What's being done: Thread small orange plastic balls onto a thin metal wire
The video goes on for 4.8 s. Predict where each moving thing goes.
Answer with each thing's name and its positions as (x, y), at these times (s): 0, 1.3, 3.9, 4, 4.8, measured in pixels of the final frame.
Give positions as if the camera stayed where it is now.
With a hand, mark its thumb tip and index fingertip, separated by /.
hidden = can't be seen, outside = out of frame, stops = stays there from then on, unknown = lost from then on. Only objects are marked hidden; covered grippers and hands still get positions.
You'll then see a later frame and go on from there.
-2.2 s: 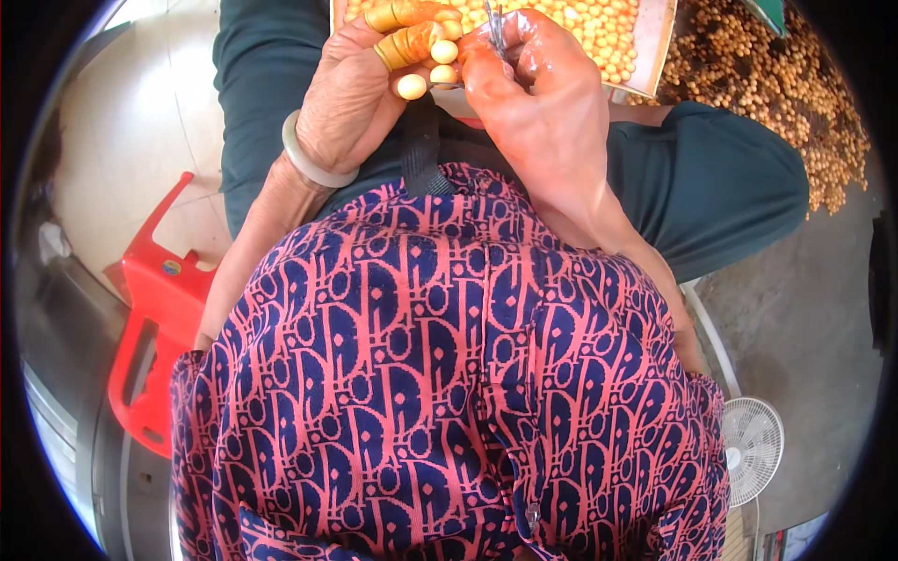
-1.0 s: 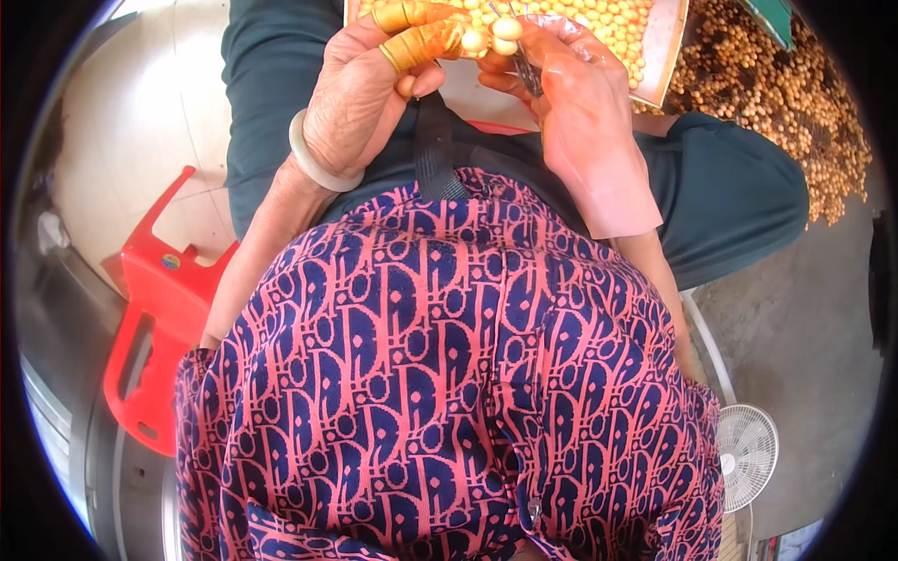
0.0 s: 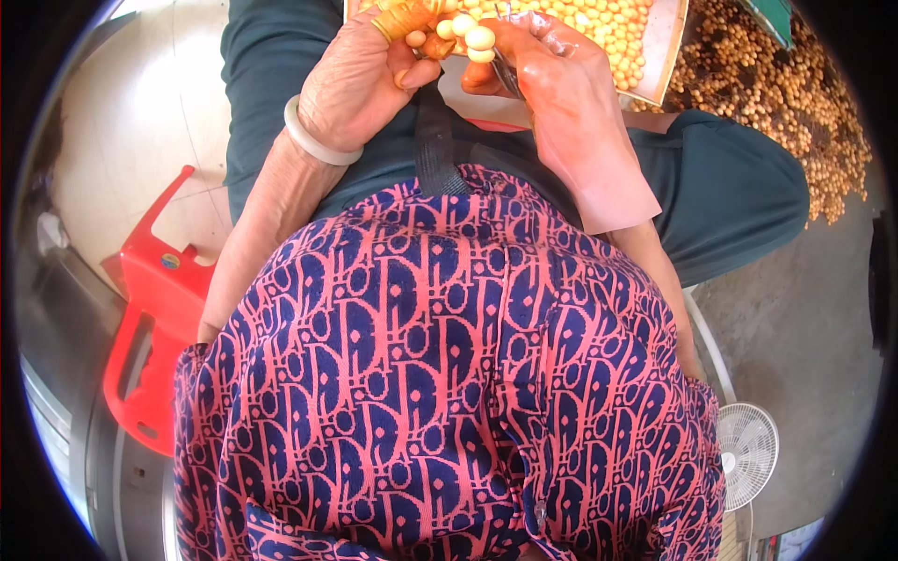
branched metal wire sprig with orange balls on its tips: (491, 48) (481, 46) (470, 42) stops
right hand: (492, 21)/(474, 34) (478, 25)/(462, 36) (477, 25)/(458, 36) stops

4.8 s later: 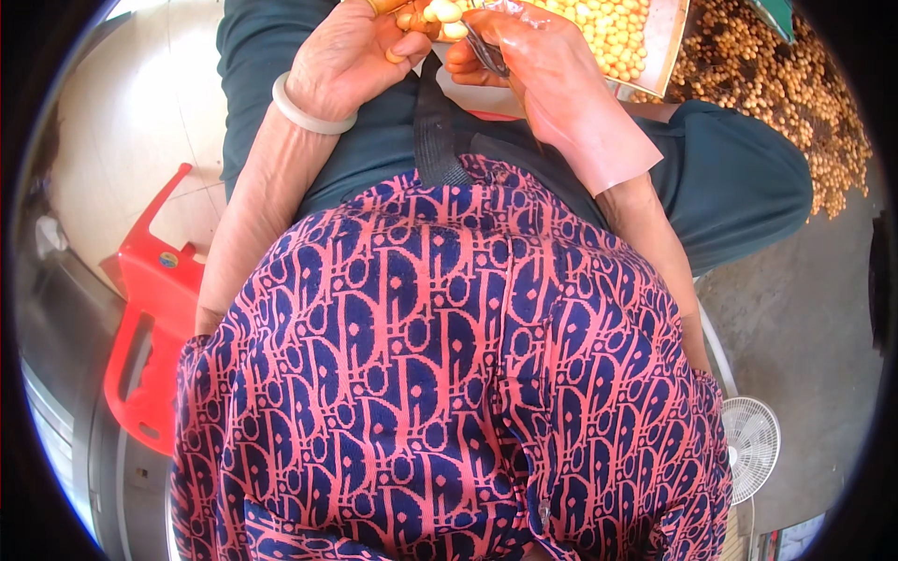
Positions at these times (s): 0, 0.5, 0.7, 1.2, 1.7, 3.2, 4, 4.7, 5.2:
branched metal wire sprig with orange balls on its tips: (470, 32) (446, 35) (460, 44) (459, 37) (458, 40) (454, 61) (492, 49) (471, 41) (474, 45)
handful of small orange plastic balls: (404, 21) (402, 24) (402, 25) (395, 55) hidden hidden hidden hidden (390, 56)
left hand: outside outside outside outside outside (429, 18)/(448, 2) (473, 18)/(491, 7) (410, 22)/(420, 3) (399, 16)/outside
right hand: (474, 13)/(454, 25) (462, 30)/(447, 33) (468, 27)/(455, 40) (474, 30)/(478, 42) (477, 26)/(483, 44) (466, 36)/(479, 52) (481, 22)/(481, 46) (500, 17)/(473, 30) (510, 18)/(466, 39)

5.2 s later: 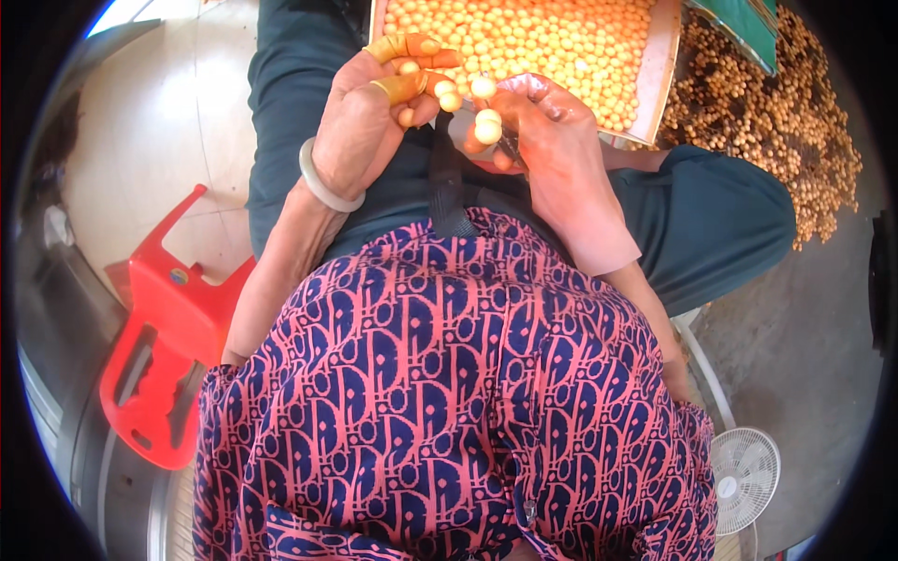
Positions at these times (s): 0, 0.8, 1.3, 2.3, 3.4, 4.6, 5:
branched metal wire sprig with orange balls on its tips: (480, 107) (471, 109) (472, 115) (465, 130) (453, 119) stops
left hand: (416, 76)/(440, 44) (418, 75)/(452, 66) (420, 74)/(447, 59) (426, 91)/(444, 77) (425, 79)/(450, 69) (411, 66)/(453, 51) (410, 59)/(441, 64)
right hand: (511, 83)/(473, 100) (489, 84)/(477, 102) (491, 90)/(489, 101) (476, 115)/(480, 116) (464, 106)/(478, 109) (471, 106)/(458, 107) (481, 106)/(475, 115)

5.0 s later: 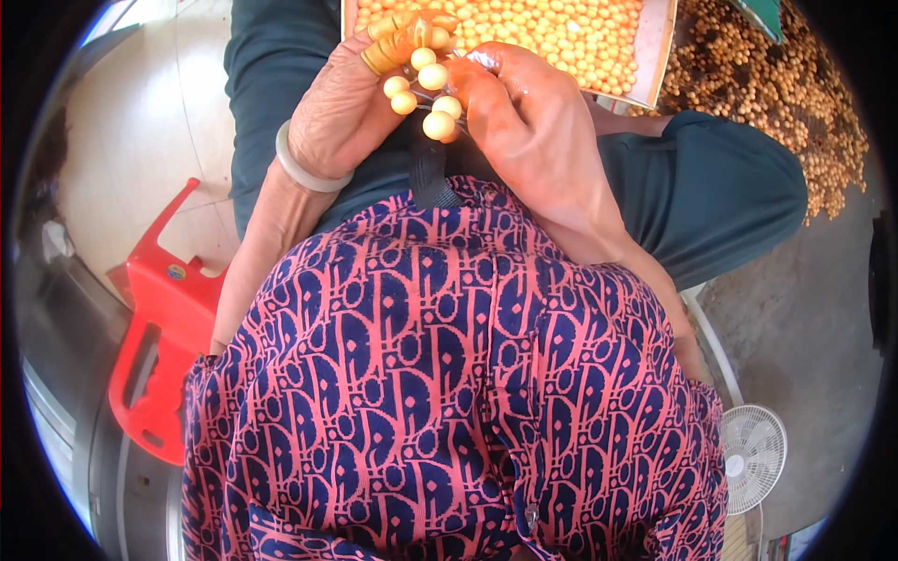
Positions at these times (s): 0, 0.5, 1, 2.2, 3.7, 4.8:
branched metal wire sprig with orange balls on its tips: (438, 95) (431, 102) (435, 104) (443, 89) (483, 45) (509, 46)
left hand: (388, 35)/(424, 38) (385, 34)/(424, 21) (369, 38)/(414, 43) (413, 36)/(440, 25) (403, 1)/outside (425, 12)/outside
right hand: (466, 81)/(462, 91) (462, 88)/(463, 101) (460, 84)/(460, 102) (469, 74)/(471, 83) (512, 45)/(477, 47) (516, 32)/(480, 29)

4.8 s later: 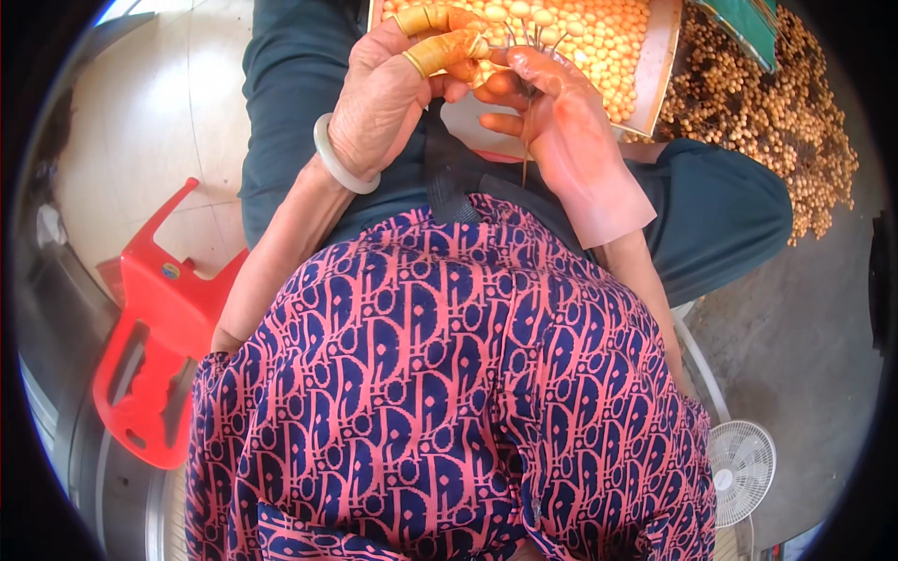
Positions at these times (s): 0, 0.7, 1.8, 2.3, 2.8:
branched metal wire sprig with orange balls on its tips: (528, 73) (533, 80) (530, 83) (628, 79) (602, 73)
left hand: (457, 34)/(472, 20) (453, 52)/(477, 42) (465, 76)/(482, 71) (491, 10)/outside outside/(496, 3)
right hand: (535, 61)/(501, 55) (527, 69)/(498, 74) (506, 78)/(487, 86) (635, 65)/(605, 52) (620, 61)/(590, 45)

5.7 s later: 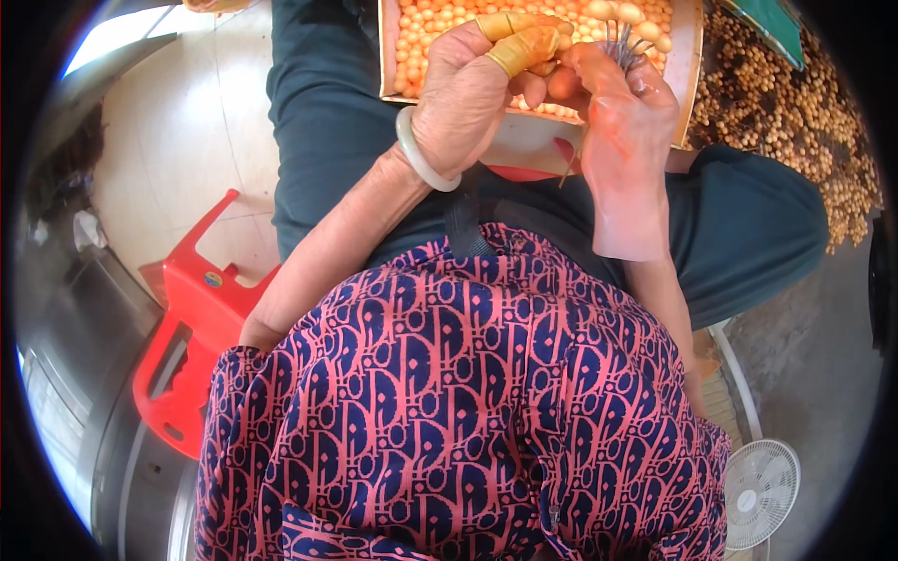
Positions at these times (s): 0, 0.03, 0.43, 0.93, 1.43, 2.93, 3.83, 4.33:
branched metal wire sprig with orange balls on its tips: (617, 59) (620, 59) (594, 59) (558, 96) (553, 93) (569, 104) (571, 93) (571, 90)
handful of small orange plastic balls: (544, 65) (546, 65) hidden hidden hidden (486, 100) (488, 105) (490, 106)
left hand: (543, 37)/(565, 39) (542, 37)/(563, 36) (520, 46)/(544, 35) (496, 58)/(519, 54) (485, 68)/(501, 60) (481, 69)/(504, 57) (493, 70)/(509, 73) (502, 72)/(515, 82)
right hand: (591, 56)/(582, 54) (593, 58)/(582, 55) (561, 60)/(557, 69) (580, 88)/(543, 82) (577, 82)/(545, 72) (567, 110)/(532, 93) (565, 103)/(534, 92) (533, 93)/(533, 113)

